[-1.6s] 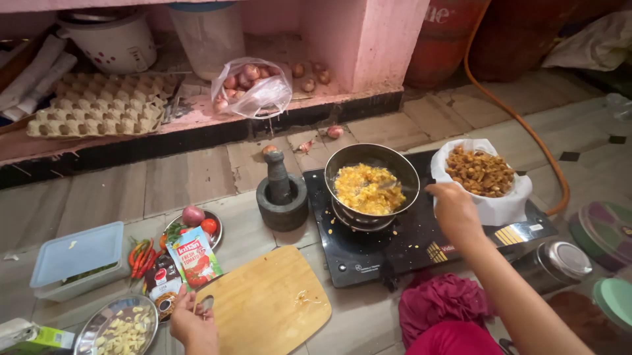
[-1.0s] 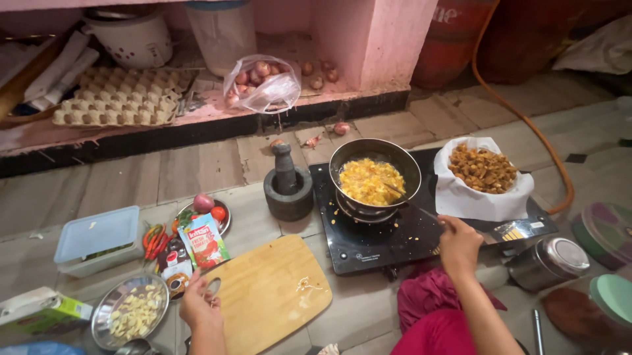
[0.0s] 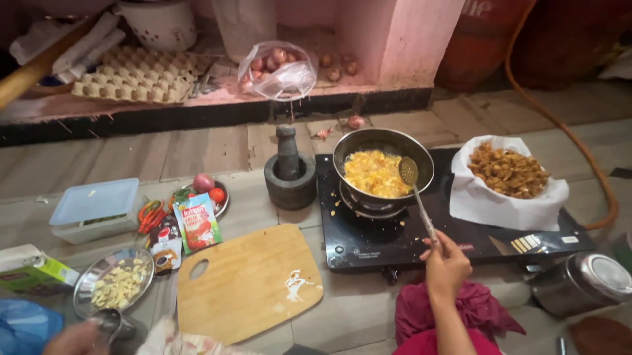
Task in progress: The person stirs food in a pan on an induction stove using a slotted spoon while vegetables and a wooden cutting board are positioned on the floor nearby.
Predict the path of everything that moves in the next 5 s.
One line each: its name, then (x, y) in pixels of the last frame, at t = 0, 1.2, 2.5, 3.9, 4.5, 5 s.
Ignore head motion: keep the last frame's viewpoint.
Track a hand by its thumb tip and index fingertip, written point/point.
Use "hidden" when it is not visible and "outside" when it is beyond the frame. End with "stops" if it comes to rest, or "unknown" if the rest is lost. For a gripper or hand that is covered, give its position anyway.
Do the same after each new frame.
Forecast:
left hand: (159, 272)/(166, 254) (192, 258)/(194, 248) (198, 257)/(202, 248) stops

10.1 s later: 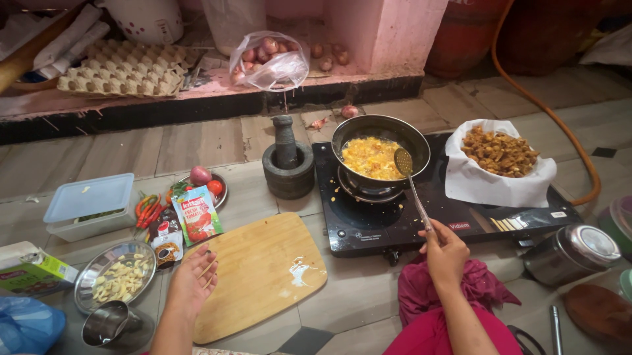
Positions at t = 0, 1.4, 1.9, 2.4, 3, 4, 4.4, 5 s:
metal slotted spoon: (415, 194) (397, 163) (394, 167) (421, 162) (418, 148) (400, 156) (383, 154) (423, 169)
left hand: (203, 257)/(206, 248) (221, 238)/(224, 228) (220, 238)/(224, 228) (221, 237)/(222, 227) (207, 237)/(210, 227) (201, 239)/(200, 228) (195, 237)/(194, 227) (195, 237)/(195, 227)
right hand: (428, 230)/(428, 218) (417, 160)/(415, 163) (424, 167)/(418, 167) (462, 171)/(452, 169) (443, 153)/(437, 146) (434, 156)/(426, 156) (415, 150)/(407, 149) (455, 163)/(453, 169)

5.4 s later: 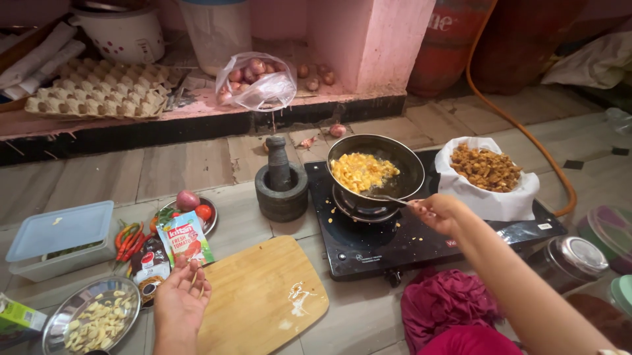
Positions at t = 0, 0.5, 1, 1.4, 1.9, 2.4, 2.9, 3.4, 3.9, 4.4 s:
metal slotted spoon: (391, 199) (391, 178) (369, 164) (409, 172) (410, 165) (410, 173) (393, 165) (421, 165) (405, 185) (404, 190)
right hand: (422, 206)/(413, 205) (421, 185)/(414, 183) (394, 175)/(390, 169) (437, 165)/(428, 161) (428, 159)/(419, 156) (454, 167)/(436, 163) (422, 170)/(412, 163) (453, 165)/(444, 161) (434, 188)/(427, 187) (443, 200)/(432, 198)

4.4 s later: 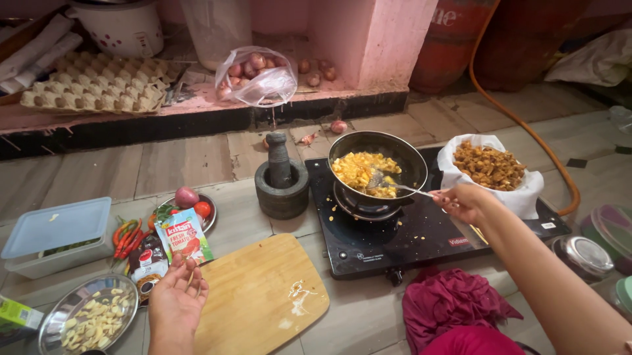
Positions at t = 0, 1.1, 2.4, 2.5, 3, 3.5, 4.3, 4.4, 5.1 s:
metal slotted spoon: (405, 187) (418, 186) (427, 164) (420, 159) (388, 166) (370, 167) (384, 161) (387, 170) (395, 164)
right hand: (444, 198)/(433, 195) (456, 194)/(449, 192) (459, 169)/(451, 162) (451, 167)/(441, 158) (419, 171)/(405, 162) (400, 175)/(385, 165) (425, 171)/(409, 157) (421, 176)/(406, 164) (427, 169)/(415, 159)

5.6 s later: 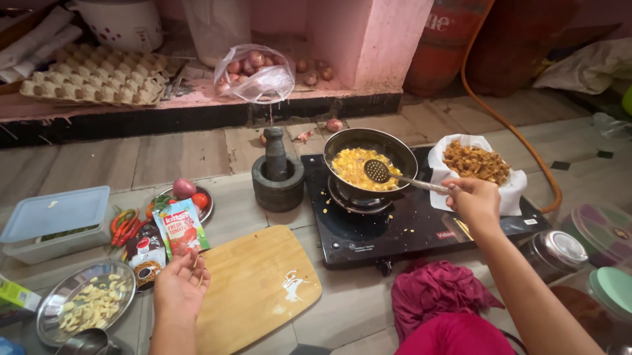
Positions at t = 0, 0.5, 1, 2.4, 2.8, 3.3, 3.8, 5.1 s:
metal slotted spoon: (407, 180) (395, 188) (392, 188) (392, 188) (392, 188) (393, 187) (407, 195) (407, 194)
left hand: (186, 259)/(183, 248) (185, 257)/(183, 248) (189, 256)/(186, 246) (194, 259)/(194, 248) (191, 258)/(197, 251) (194, 261)/(196, 250) (199, 260)/(197, 250) (218, 271)/(205, 242)
right hand: (454, 188)/(446, 184) (425, 200)/(416, 188) (447, 300)/(467, 292) (472, 295)/(489, 289) (448, 216)/(463, 188) (422, 204)/(419, 198) (433, 218)/(431, 210) (423, 225)/(422, 217)

